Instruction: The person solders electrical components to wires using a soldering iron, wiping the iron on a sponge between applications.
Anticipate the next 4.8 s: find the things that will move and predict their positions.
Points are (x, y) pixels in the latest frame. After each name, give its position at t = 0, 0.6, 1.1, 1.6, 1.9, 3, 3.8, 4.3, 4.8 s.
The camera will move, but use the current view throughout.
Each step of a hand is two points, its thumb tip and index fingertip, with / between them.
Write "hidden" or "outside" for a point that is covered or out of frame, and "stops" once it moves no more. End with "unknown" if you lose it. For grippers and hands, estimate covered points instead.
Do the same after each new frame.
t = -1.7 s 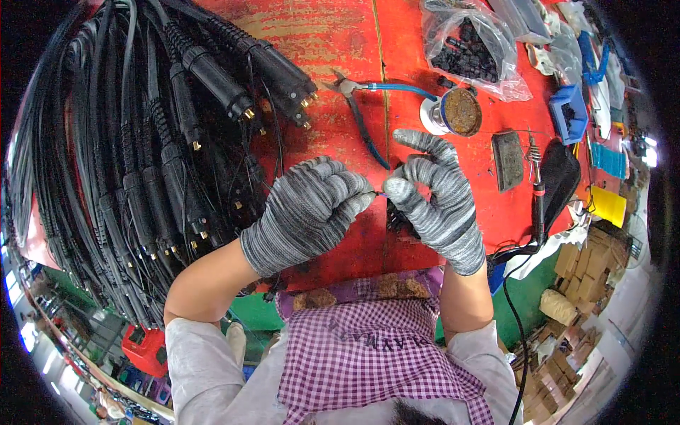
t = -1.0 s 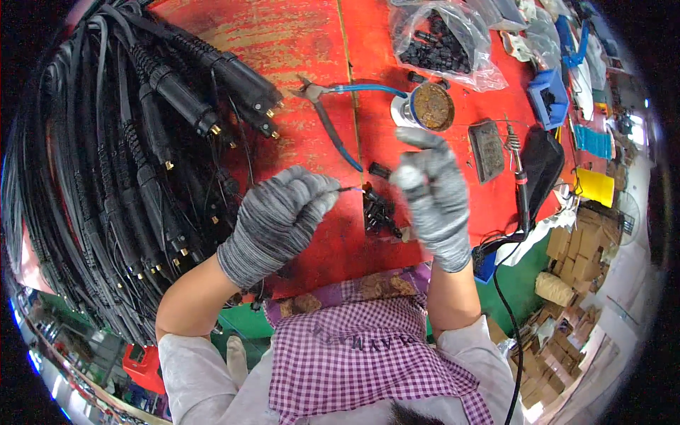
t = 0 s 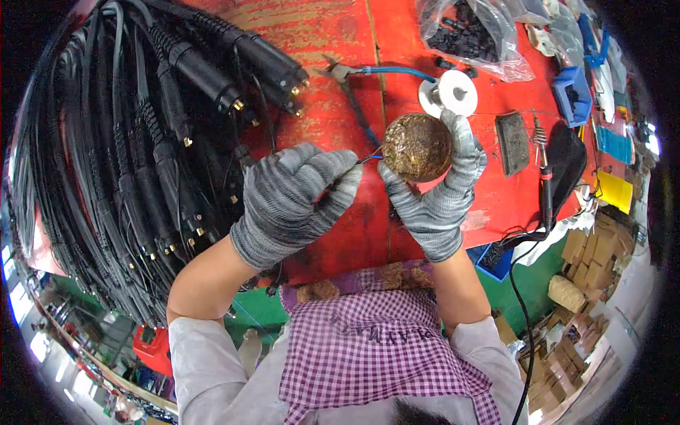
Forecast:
thin black cable with red and blue leads: (363, 160) (357, 165) (357, 165) (356, 165) (356, 163) (360, 159) (366, 175) (371, 179) (373, 186)
round tin of brown flux: (416, 148) (402, 152) (401, 152) (400, 153) (422, 144) (460, 95) stops
small black connector: hidden hidden hidden hidden hidden hidden (419, 196) (426, 200) (407, 187)
left hand: (348, 177)/(348, 157) (348, 179)/(342, 171) (346, 180)/(342, 171) (348, 182)/(342, 173) (347, 181)/(342, 167) (342, 170)/(345, 156) (349, 186)/(354, 172) (350, 189)/(362, 176) (351, 195)/(359, 185)
right hand: (388, 167)/(456, 124) (382, 171)/(433, 125) unknown

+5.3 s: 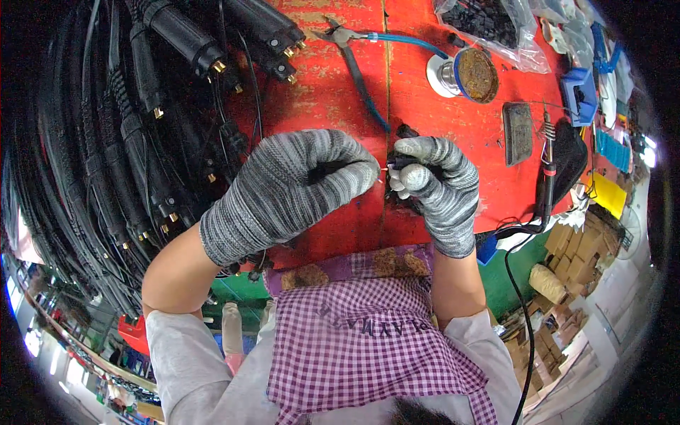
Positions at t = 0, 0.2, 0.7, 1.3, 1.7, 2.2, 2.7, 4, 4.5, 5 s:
thin black cable with red and blue leads: (379, 170) (379, 170) (378, 171) (376, 171) (377, 171) (374, 172) (371, 166) (347, 145) stops
small black connector: (401, 161) (399, 165) (396, 169) (395, 170) (394, 170) (392, 171) (386, 164) (359, 143) stops
soldering iron with black and red handle: (549, 171) (549, 171) (549, 171) (549, 171) (549, 171) (549, 171) (549, 171) (550, 194) (579, 222) (578, 221)
left hand: (352, 180)/(361, 172) (354, 182)/(362, 171) (356, 182)/(359, 170) (358, 185)/(362, 172) (359, 181)/(361, 170) (358, 185)/(361, 171) (354, 179)/(357, 169) (336, 151)/(341, 154) stops
right hand: (405, 177)/(402, 151) (400, 180)/(400, 150) (394, 186)/(392, 157) (394, 186)/(393, 160) (400, 185)/(397, 158) (393, 186)/(392, 161) (390, 174)/(387, 151) (553, 210)/(541, 206) (569, 242)/(568, 215) (571, 237)/(565, 212)

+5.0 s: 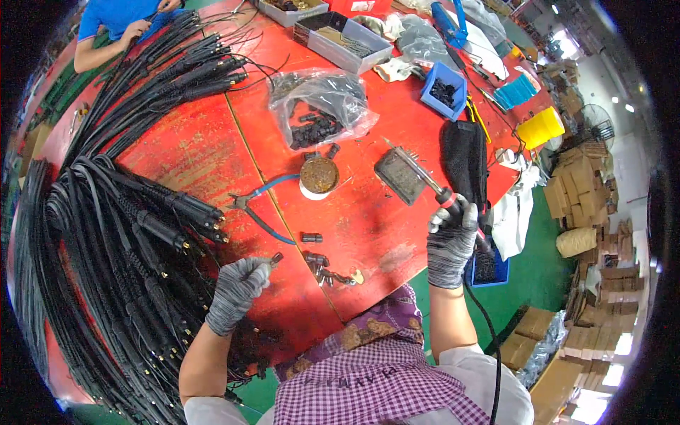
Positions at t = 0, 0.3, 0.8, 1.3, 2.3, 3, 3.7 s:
thin black cable with red and blue leads: (270, 263) (270, 265) (270, 264) (270, 262) (259, 238) (261, 236) (255, 239)
small black connector: (276, 258) (276, 259) (276, 260) (276, 258) (262, 230) (263, 227) (258, 232)
soldering iron with black and red handle: (446, 199) (442, 198) (441, 198) (446, 196) (360, 251) (352, 257) (405, 244)
left hand: (264, 270)/(271, 269) (264, 271)/(271, 271) (263, 271)/(270, 270) (264, 270)/(271, 268) (258, 244)/(265, 246) (258, 242)/(267, 239) (254, 246)/(262, 249)
right hand: (475, 209)/(455, 199) (471, 210)/(452, 199) (471, 208)/(452, 199) (477, 207)/(457, 196) (393, 247)/(363, 246) (385, 255)/(365, 248) (438, 244)/(414, 239)

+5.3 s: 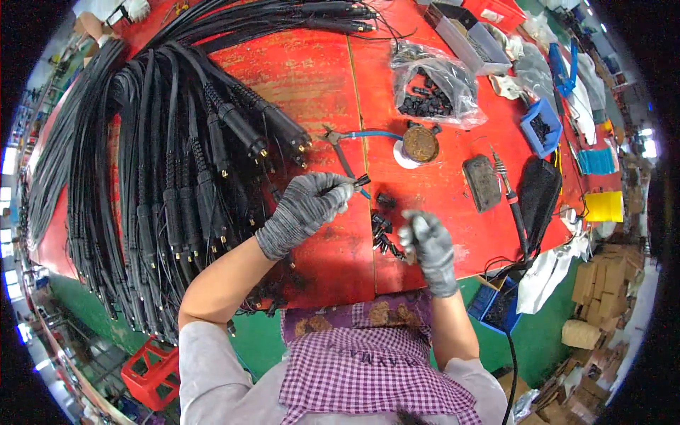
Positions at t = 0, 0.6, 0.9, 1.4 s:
thin black cable with red and blue leads: (354, 184) (358, 194) stops
small black connector: (363, 181) (367, 190) (370, 193) (366, 190)
left hand: (345, 190)/(351, 194) (350, 196)/(359, 194) (347, 201)/(353, 207) (346, 202)/(353, 209)
right hand: (418, 219)/(405, 216) (376, 179)/(374, 187) (377, 176)/(375, 188) (371, 180)/(369, 182)

